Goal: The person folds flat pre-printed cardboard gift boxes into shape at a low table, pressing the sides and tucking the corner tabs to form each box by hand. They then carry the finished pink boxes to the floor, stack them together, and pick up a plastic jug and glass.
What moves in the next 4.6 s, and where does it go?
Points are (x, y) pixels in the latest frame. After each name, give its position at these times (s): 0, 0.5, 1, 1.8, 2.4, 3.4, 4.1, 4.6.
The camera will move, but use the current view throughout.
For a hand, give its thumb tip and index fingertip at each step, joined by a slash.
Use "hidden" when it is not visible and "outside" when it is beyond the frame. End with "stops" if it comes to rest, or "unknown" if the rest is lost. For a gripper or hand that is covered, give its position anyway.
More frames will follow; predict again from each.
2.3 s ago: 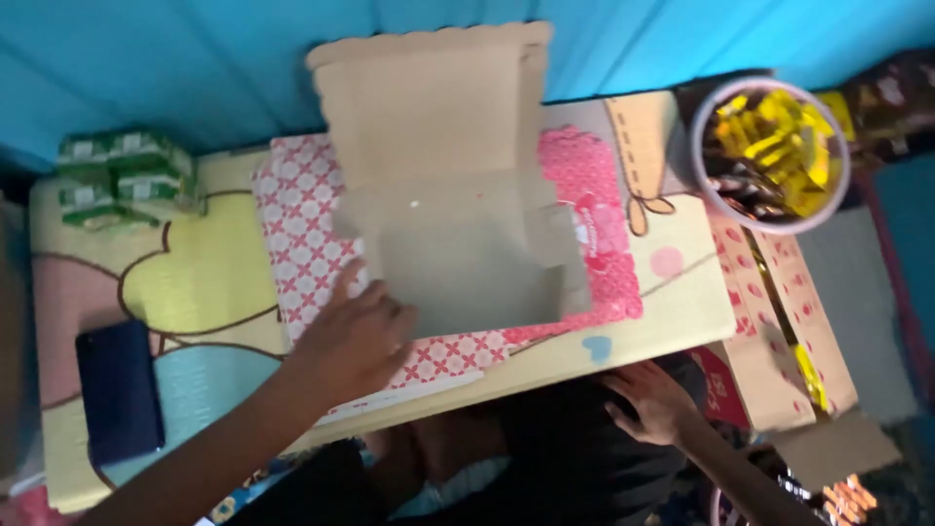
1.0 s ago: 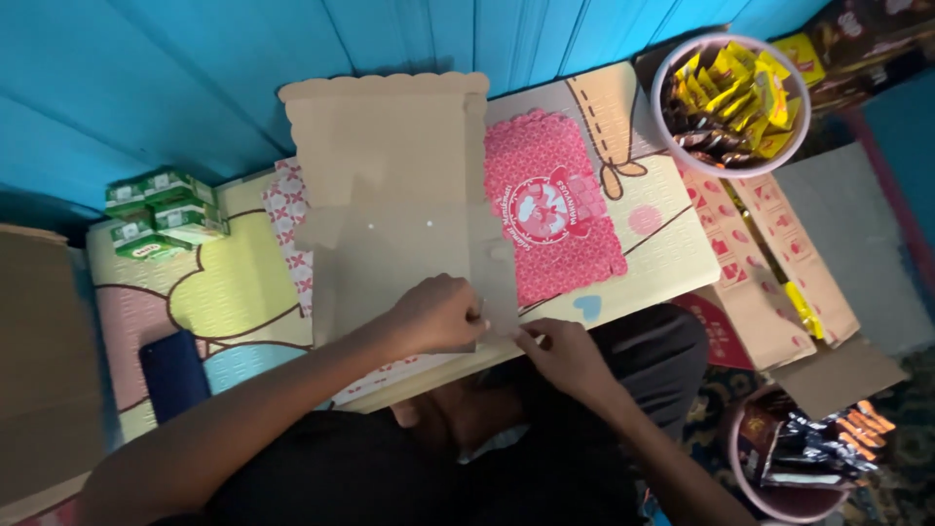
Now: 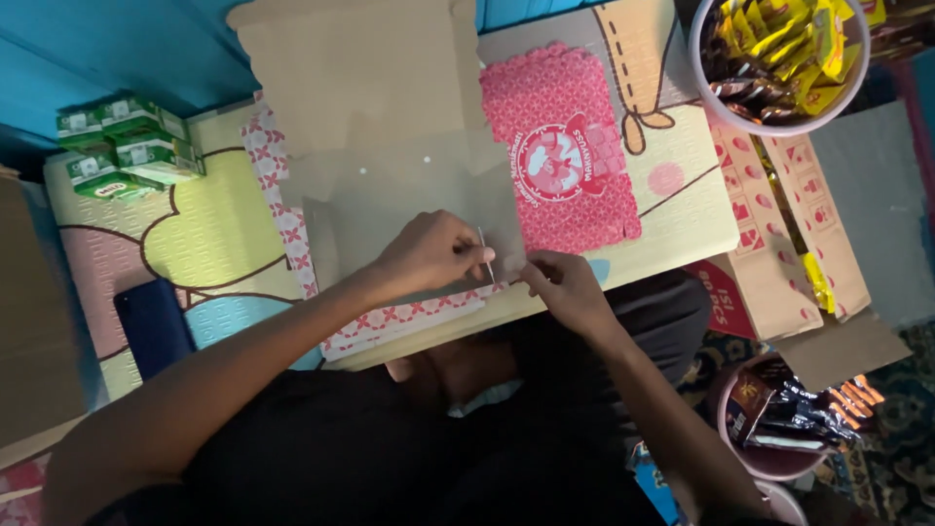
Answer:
left hand: (483, 257)/(478, 269) (492, 255)/(476, 269) (491, 273)/(481, 269) (488, 276)/(481, 272) (496, 277)/(480, 267) (488, 280)/(481, 276) (495, 287)/(483, 280) (501, 285)/(486, 284)
right hand: (519, 267)/(515, 272) (504, 271)/(502, 279) (503, 273)/(500, 281) (500, 278)/(496, 286) (498, 273)/(499, 286) (496, 277)/(496, 288) (508, 282)/(508, 284) (503, 285)/(504, 285)

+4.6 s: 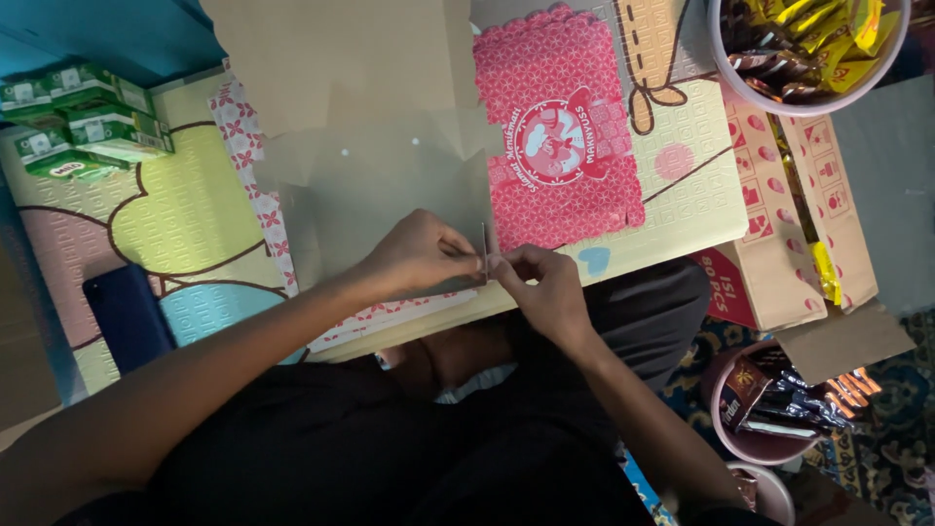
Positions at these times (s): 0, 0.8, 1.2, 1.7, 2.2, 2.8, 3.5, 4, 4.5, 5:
left hand: (492, 268)/(477, 267) (495, 269)/(480, 263) (488, 270)/(477, 258) (483, 258)/(470, 238) (420, 262)/(421, 237) (296, 427)/(297, 408) outside outside outside (230, 397)/(204, 316)
right hand: (495, 267)/(496, 267) (500, 267)/(497, 262) (499, 266)/(493, 267) (477, 287)/(504, 234) (481, 293)/(464, 271) (490, 321)/(492, 296) (590, 514)/(579, 515) outside (540, 420)/(529, 382) (509, 266)/(503, 189)

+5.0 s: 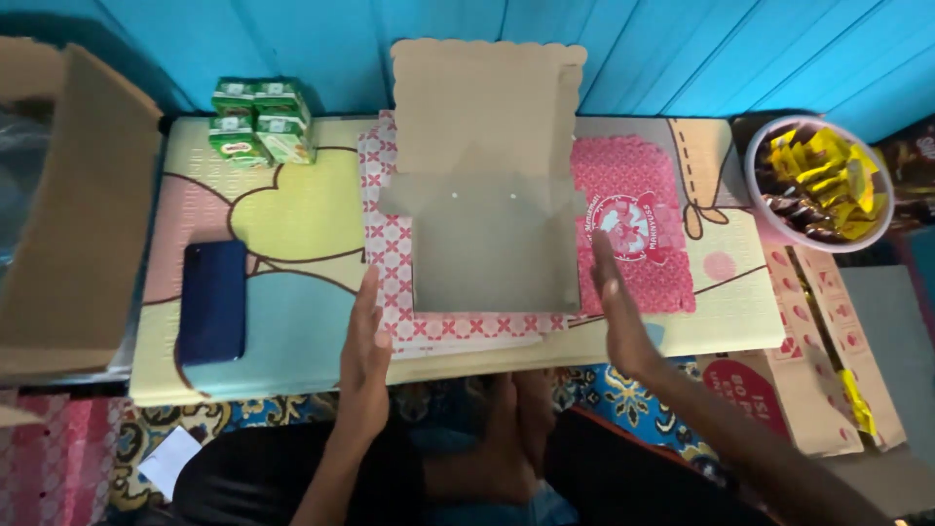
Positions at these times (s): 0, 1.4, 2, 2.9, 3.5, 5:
left hand: (388, 335)/(375, 277) (481, 338)/(460, 308) (474, 321)/(457, 298) (427, 302)/(408, 233) (425, 308)/(403, 228) (403, 258)/(395, 239)
right hand: (608, 280)/(602, 231) (554, 336)/(559, 298) (535, 306)/(539, 282) (573, 286)/(565, 213) (568, 293)/(574, 209) (581, 252)/(584, 224)

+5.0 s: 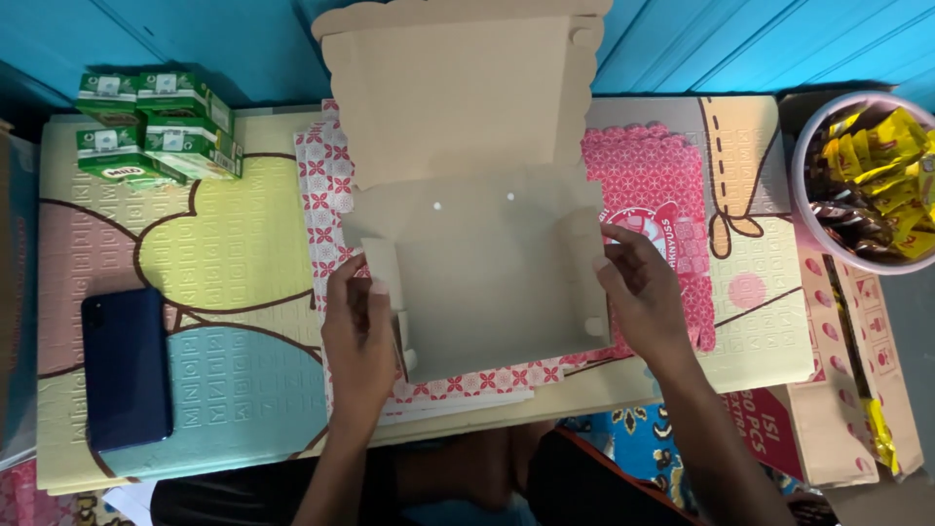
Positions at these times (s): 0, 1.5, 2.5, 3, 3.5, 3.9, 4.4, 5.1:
left hand: (378, 286)/(365, 257) (391, 259)/(330, 220) (375, 269)/(339, 216) (377, 271)/(356, 214) (382, 271)/(372, 208) (385, 271)/(376, 210) (380, 266)/(381, 228) (380, 269)/(382, 247)
right hand: (598, 266)/(601, 228) (595, 232)/(624, 188) (609, 241)/(616, 183) (609, 246)/(600, 190) (601, 247)/(587, 186) (598, 248)/(583, 186) (595, 244)/(590, 211) (594, 246)/(589, 222)

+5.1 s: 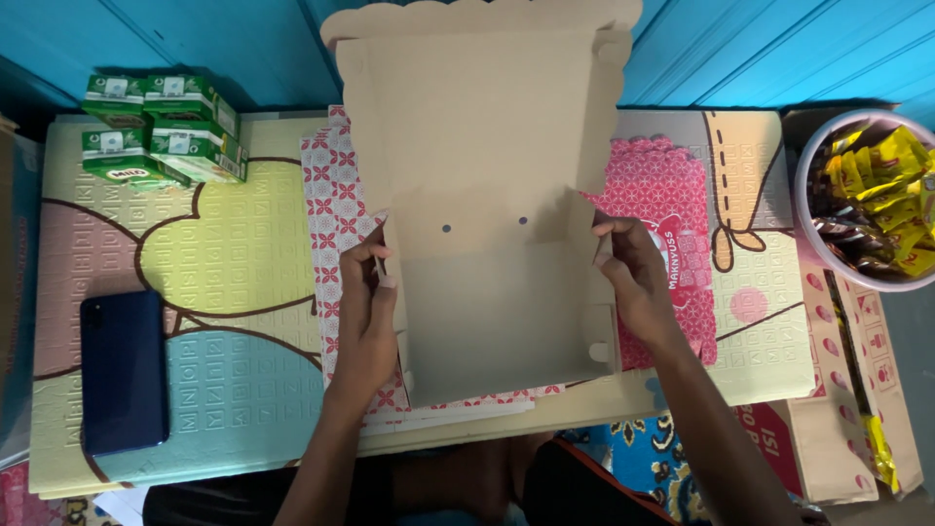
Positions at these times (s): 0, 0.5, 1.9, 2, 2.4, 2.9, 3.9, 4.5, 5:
pink cardboard gift box with scalloped lid: (486, 216) (490, 217) (505, 261) (509, 265) (516, 309) (526, 334) (545, 347) (499, 321) (522, 319)
left hand: (391, 274)/(393, 253) (390, 272)/(382, 246) (404, 263)/(409, 272) (397, 269)/(410, 256) (425, 299)/(426, 267) (409, 307)/(411, 312) (421, 375)/(427, 326) (432, 371)/(407, 335) (429, 379)/(416, 344)
right hand: (601, 260)/(596, 237) (595, 263)/(596, 216) (611, 246)/(595, 227) (608, 243)/(594, 232) (607, 255)/(597, 262) (613, 277)/(602, 272) (563, 402)/(561, 380) (441, 374)/(436, 335) (424, 371)/(437, 362)

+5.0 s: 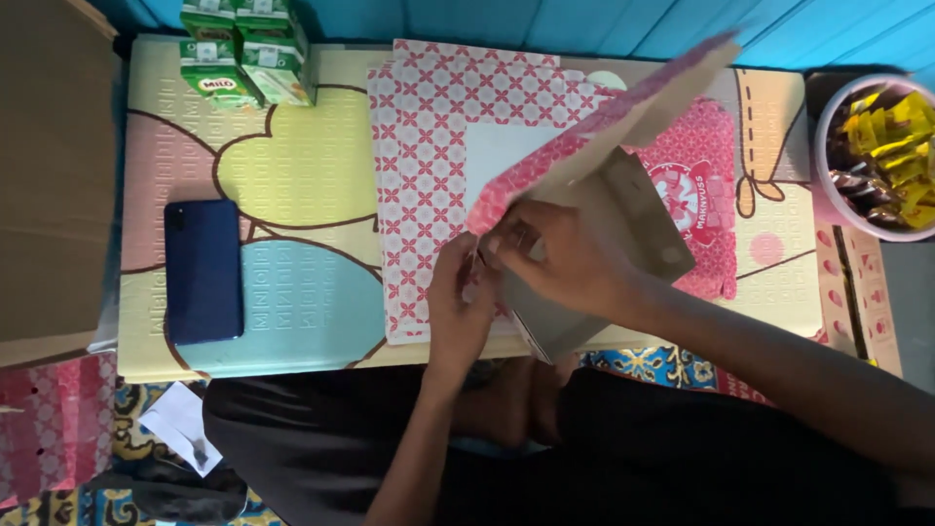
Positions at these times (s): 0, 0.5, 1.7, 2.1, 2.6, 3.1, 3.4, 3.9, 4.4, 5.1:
pink cardboard gift box with scalloped lid: (584, 205) (581, 198) (535, 188) (522, 197) (522, 201) (519, 213) (514, 210) (540, 207) (557, 209) (567, 211)
left hand: (493, 270)/(480, 239) (497, 271)/(477, 230) (508, 267)/(501, 243) (500, 273)/(480, 236) (492, 270)/(491, 253) (495, 271)/(484, 256) (508, 269)/(503, 267) (508, 280)/(480, 294) (525, 312)/(492, 239) (492, 293)/(486, 296)
right hand: (496, 246)/(506, 243) (507, 231)/(521, 201) (504, 249)/(491, 179) (523, 228)/(496, 187) (519, 220)/(496, 178) (529, 234)/(533, 142) (552, 239)/(532, 143) (504, 273)/(511, 278) (500, 273)/(499, 275) (500, 274)/(500, 280)

